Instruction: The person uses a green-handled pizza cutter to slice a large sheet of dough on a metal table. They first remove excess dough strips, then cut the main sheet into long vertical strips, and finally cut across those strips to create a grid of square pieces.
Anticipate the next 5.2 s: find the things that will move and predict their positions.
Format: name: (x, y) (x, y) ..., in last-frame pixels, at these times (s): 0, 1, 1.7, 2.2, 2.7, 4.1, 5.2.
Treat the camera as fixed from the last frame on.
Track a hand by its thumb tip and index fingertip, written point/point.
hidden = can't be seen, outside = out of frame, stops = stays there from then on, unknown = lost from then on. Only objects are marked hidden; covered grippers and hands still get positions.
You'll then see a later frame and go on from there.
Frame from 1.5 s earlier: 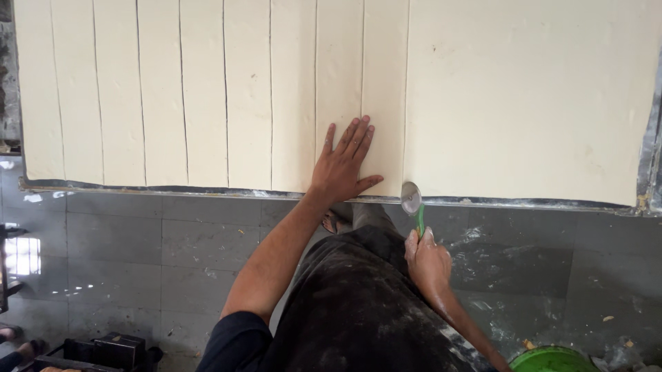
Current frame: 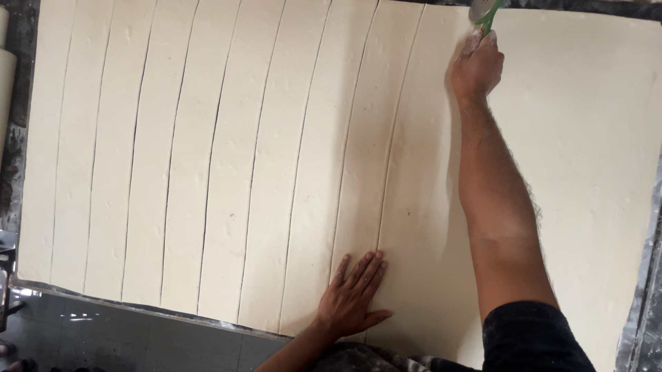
green-handled pizza cutter: (486, 17) (452, 169) (432, 313) (457, 342) (526, 84) (511, 122) (467, 370)
right hand: (475, 34)/(474, 44) (442, 190)/(440, 202) (425, 338)/(428, 346) (447, 369)/(440, 364) (511, 107)/(504, 113) (500, 139)/(502, 148) outside

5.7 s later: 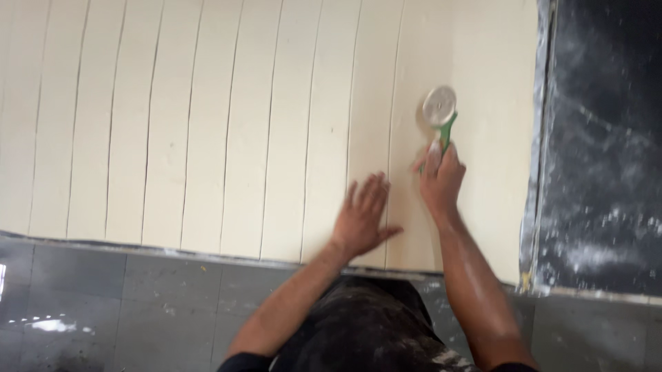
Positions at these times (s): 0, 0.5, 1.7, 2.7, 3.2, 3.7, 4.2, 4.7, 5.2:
green-handled pizza cutter: (443, 120) outside (458, 41) (443, 243) (467, 230) outside outside outside (494, 77)
left hand: (399, 229)/(381, 183) (409, 221)/(393, 174) (409, 223)/(395, 176) (408, 252)/(395, 204) (419, 253)/(399, 201) (451, 234)/(437, 185) stops
right hand: (435, 146)/(429, 152) outside (448, 60)/(454, 67) (439, 266)/(443, 272) (460, 255)/(459, 256) (505, 13)/(501, 26) outside (495, 7)/(501, 15) (486, 98)/(490, 106)

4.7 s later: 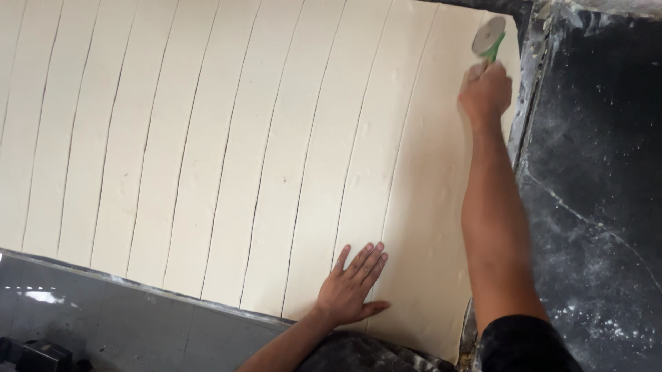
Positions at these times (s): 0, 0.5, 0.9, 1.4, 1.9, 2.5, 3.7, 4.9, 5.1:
green-handled pizza cutter: (490, 46) (461, 143) (451, 206) (433, 300) (437, 346) (537, 78) (525, 128) (489, 285) (480, 315)
left hand: (389, 306)/(382, 254) (389, 308)/(382, 255) (384, 329)/(380, 277) (383, 331)/(379, 279) (384, 330)/(379, 279) (447, 321)/(446, 270) (446, 323)/(447, 272) (439, 346)/(437, 291) (440, 347)/(437, 291)
right hand: (476, 64)/(483, 71) (450, 163)/(455, 171) (441, 224)/(443, 232) (423, 322)/(425, 325) (427, 370)/(422, 368) (523, 101)/(520, 110) (513, 144)/(509, 158) (481, 306)/(479, 312) (474, 338)/(471, 343)

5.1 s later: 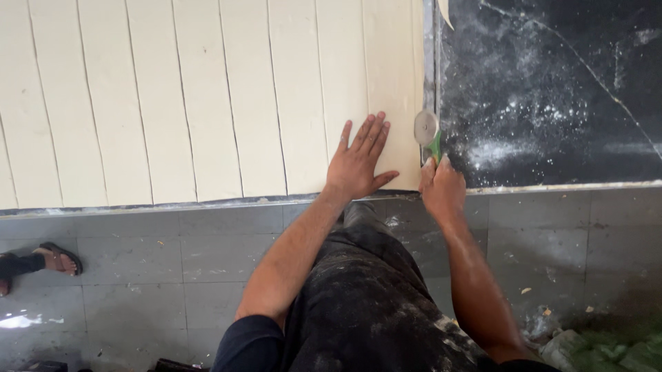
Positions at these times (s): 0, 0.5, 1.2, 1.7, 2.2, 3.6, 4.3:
green-handled pizza cutter: (430, 138) (428, 206) (434, 25) outside (320, 246) outside outside
thin strip of excess dough: (444, 10) (444, 10) outside (424, 26) (302, 298) outside outside
left hand: (399, 175)/(384, 123) (398, 173)/(384, 122) (397, 171)/(383, 122) (397, 148)/(364, 101) (300, 246)/(292, 236) outside outside
right hand: (429, 160)/(429, 170) (427, 229)/(425, 234) (410, 66)/(429, 53) (430, 61)/(457, 37) (353, 298)/(335, 280) outside outside

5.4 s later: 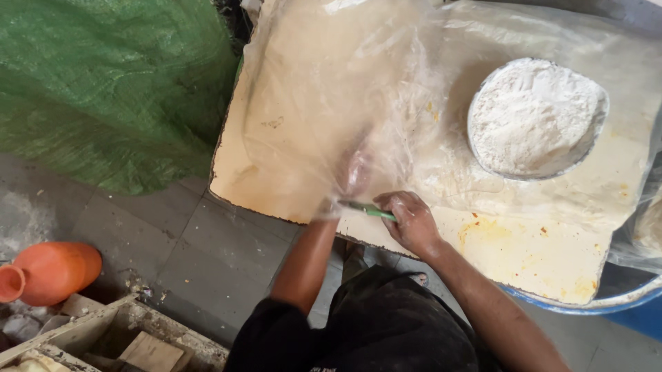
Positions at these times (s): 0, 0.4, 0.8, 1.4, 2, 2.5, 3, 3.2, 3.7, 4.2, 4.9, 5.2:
green-handled pizza cutter: (368, 210) (366, 212) (454, 256) outside outside outside outside outside outside outside outside outside
left hand: (355, 184)/(354, 176) (317, 237)/(323, 223) (309, 157)/(310, 160) (313, 125)/(307, 119) outside outside outside outside outside outside outside outside
right hand: (382, 214)/(387, 212) (373, 223)/(385, 216) (443, 260)/(453, 257) outside outside outside outside outside outside outside outside outside

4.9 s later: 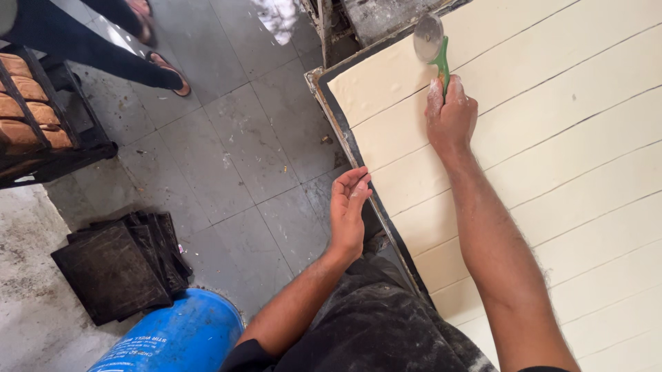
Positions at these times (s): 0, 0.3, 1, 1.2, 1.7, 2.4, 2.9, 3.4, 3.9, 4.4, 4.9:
green-handled pizza cutter: (435, 52) (431, 33) (451, 97) (458, 113) (474, 151) (499, 210) (515, 251) (528, 283) (533, 301) (540, 323) (550, 353)
left hand: (361, 186)/(360, 173) (367, 202)/(365, 188) (377, 223)/(376, 209) (380, 227)/(379, 213) (383, 235)/(382, 221) (408, 276)/(405, 260) (419, 298)/(415, 281) (426, 313)/(420, 295) (425, 314)/(417, 294) (424, 310)/(414, 290) (423, 307)/(411, 287)
right hand: (433, 82)/(436, 94) (433, 66)/(439, 75) (456, 125)/(465, 132) (464, 141)/(473, 147) (481, 180)/(494, 175) (508, 241)/(517, 234) (523, 281)/(530, 276) (536, 312)/(543, 303) (540, 332)/(547, 324) (547, 352)/(553, 346) outside

